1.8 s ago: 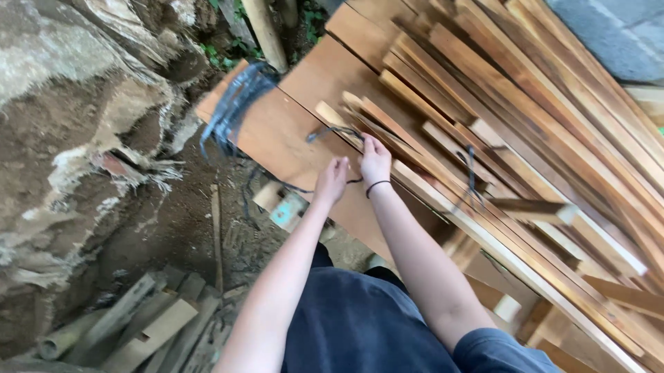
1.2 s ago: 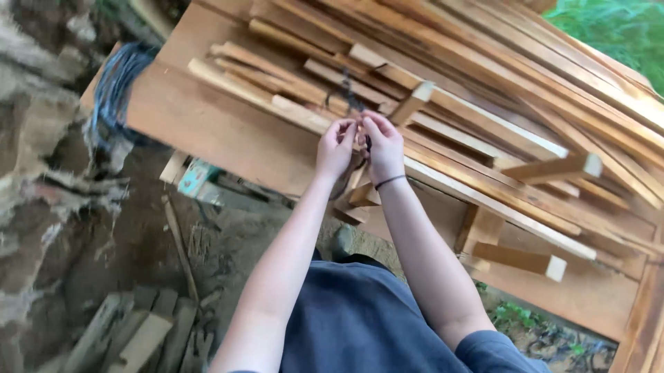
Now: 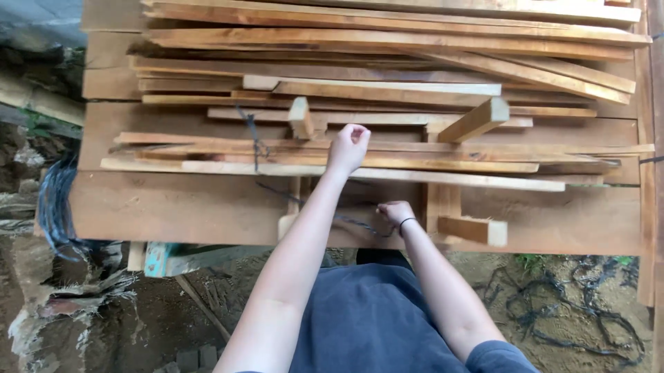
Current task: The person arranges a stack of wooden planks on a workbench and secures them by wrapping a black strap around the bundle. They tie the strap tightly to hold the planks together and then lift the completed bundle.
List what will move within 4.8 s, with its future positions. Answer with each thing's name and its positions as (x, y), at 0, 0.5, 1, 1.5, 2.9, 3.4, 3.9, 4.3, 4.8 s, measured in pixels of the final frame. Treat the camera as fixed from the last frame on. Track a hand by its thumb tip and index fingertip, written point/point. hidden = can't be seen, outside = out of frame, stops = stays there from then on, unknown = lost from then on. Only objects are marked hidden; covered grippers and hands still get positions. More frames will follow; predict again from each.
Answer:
black strap: (358, 223) (366, 211) (358, 211) (394, 194) (392, 138) (386, 129) (390, 132) (391, 156) (393, 143)
left hand: (368, 134)/(365, 133) (372, 143)/(362, 150) (396, 155)/(388, 157) (392, 131)/(389, 147) (369, 128)/(371, 146) (399, 133)/(390, 145) (382, 125)/(376, 144) (396, 139)/(386, 156) (385, 142)/(387, 156)
right hand: (377, 208)/(379, 208) (391, 179)/(389, 179) (383, 189)/(379, 190) (394, 205)/(389, 215) (389, 149)/(388, 147) (386, 147)/(385, 147) (397, 132)/(391, 129) (388, 118)/(386, 120) (376, 162)/(383, 158)

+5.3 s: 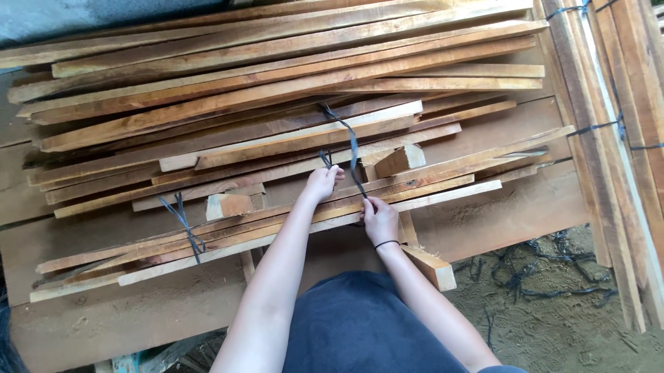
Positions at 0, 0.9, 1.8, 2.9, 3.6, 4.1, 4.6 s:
black strap: (359, 186) (341, 163) (335, 171) (329, 173) (336, 186) (341, 183) (335, 169)
left hand: (338, 168)/(345, 174) (348, 166)/(343, 174) (344, 178)/(343, 176) (341, 174)/(338, 178) (339, 175)/(332, 181) (346, 173)/(340, 178) (343, 173)/(339, 177)
right hand: (365, 202)/(361, 201) (341, 180)/(341, 184) (347, 169)/(347, 174) (342, 183)/(341, 176) (344, 199)/(347, 201) (346, 200)/(341, 204) (348, 169)/(347, 177)

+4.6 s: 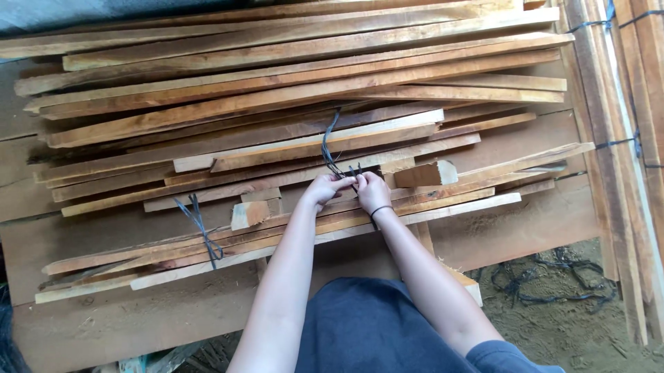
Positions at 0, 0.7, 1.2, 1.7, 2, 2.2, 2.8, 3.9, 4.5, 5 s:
black strap: (345, 175) (353, 184) (357, 186) (353, 196) (350, 188) (348, 185) (357, 177) (360, 177) (361, 183) (365, 185)
left hand: (355, 181)/(350, 184) (352, 176)/(347, 181) (359, 193)/(358, 199) (358, 193)/(352, 193) (347, 184)/(345, 186) (345, 180)/(344, 185) (350, 195)/(355, 176) (350, 177)/(342, 193) (357, 190)/(354, 192) (356, 193)/(356, 193)
right hand: (359, 175)/(357, 184) (356, 197)/(360, 197) (362, 196)/(361, 194) (357, 210)/(358, 214) (363, 191)/(358, 191) (357, 180)/(364, 179) (359, 185)/(357, 186) (357, 185)/(357, 187) (359, 183)/(360, 187) (357, 197)/(356, 191)

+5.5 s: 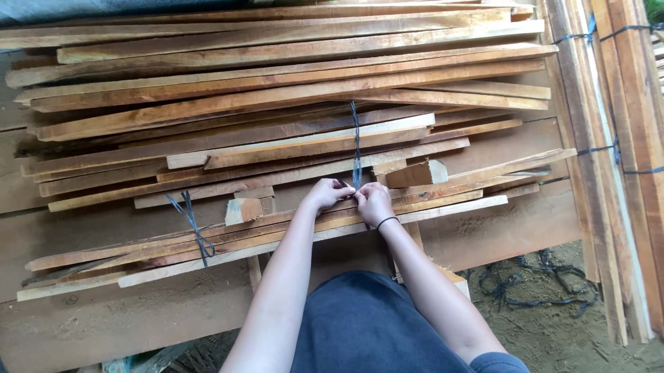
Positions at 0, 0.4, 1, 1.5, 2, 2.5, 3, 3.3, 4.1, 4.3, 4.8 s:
black strap: (357, 186) (358, 190) (356, 192) (358, 191) (356, 195) (355, 196) (360, 197) (362, 200) (373, 225) (374, 231) (372, 231)
bundle of wooden planks: (324, 219) (324, 219) (324, 219) (324, 219) (324, 219) (324, 219) (324, 219) (341, 213) (357, 247) stops
left hand: (352, 191)/(351, 191) (353, 191)/(351, 189) (354, 181)/(351, 183) (352, 179)/(348, 181) (349, 180)/(344, 181) (342, 176)/(342, 182) (312, 174)/(307, 182) (312, 185)/(298, 199) (320, 227)/(308, 220) (317, 226)/(305, 222) (307, 219)/(300, 226)
right hand: (357, 196)/(358, 197) (350, 200)/(358, 204) (364, 208)/(368, 210) (361, 202)/(363, 197) (366, 203)/(362, 207) (370, 205)/(365, 208) (368, 161)/(368, 163) (350, 175)/(372, 185) (368, 220)/(376, 207) (365, 220)/(378, 208) (366, 215)/(382, 212)

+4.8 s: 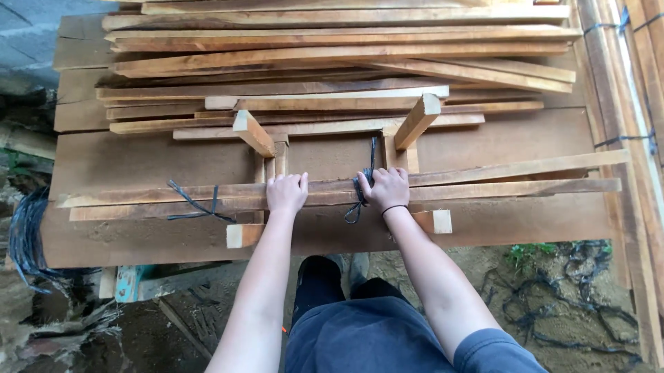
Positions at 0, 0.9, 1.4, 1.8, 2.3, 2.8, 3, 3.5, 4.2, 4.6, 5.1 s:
black strap: (361, 191) (353, 185) (356, 208) hidden hidden hidden (355, 164) (351, 163) (362, 195) stops
bundle of wooden planks: (337, 194) (330, 186) (336, 192) (333, 180) (341, 165) (345, 160) (342, 163) (331, 164) (328, 196) (325, 197) (329, 192)
left hand: (305, 175)/(300, 185) (303, 178)/(302, 183) (290, 191)/(308, 211) (286, 171)/(297, 185) (312, 168)/(319, 191) (320, 150)/(327, 180) (326, 122)/(328, 141) (314, 145)/(305, 163) (320, 173)/(314, 192) (317, 177)/(312, 190) (322, 172)/(316, 187)
right hand: (358, 176)/(376, 180) (365, 172)/(373, 178) (307, 192)/(333, 190) (315, 203)/(322, 161) (320, 190)/(326, 151) (323, 143)/(329, 145) (346, 129)/(356, 143) (343, 132)/(368, 153) (352, 166)/(365, 179) (357, 161)/(369, 173) (352, 166)/(366, 178)

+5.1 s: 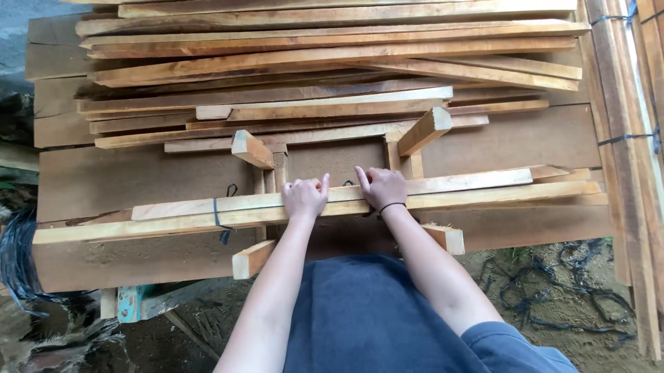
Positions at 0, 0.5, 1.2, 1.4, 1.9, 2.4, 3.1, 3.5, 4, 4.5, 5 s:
black strap: (368, 210) (370, 203) (341, 184) (339, 166) (338, 156) (343, 145) (343, 145) (343, 145) (339, 142) (335, 150) (418, 187)
bundle of wooden planks: (334, 201) (332, 201) (331, 206) (333, 187) (331, 182) (323, 181) (323, 181) (324, 180) (319, 182) (313, 185) (346, 190)
left hand: (325, 178)/(319, 193) (315, 182)/(322, 189) (289, 200)/(309, 205) (296, 188)/(311, 193) (294, 168)/(311, 181) (273, 172)/(290, 182) (250, 200)/(283, 193) (249, 199)/(280, 191) (243, 192)/(266, 184) (221, 195)/(243, 183) (204, 239)/(227, 216)
right hand: (357, 172)/(371, 183) (348, 176)/(362, 185) (334, 219)/(349, 187) (335, 210)/(346, 165) (338, 205)/(344, 155) (330, 162)/(350, 131) (351, 164)/(352, 158) (359, 152)/(353, 150) (320, 140)/(350, 162) (323, 156)/(346, 169) (388, 166)/(396, 173)

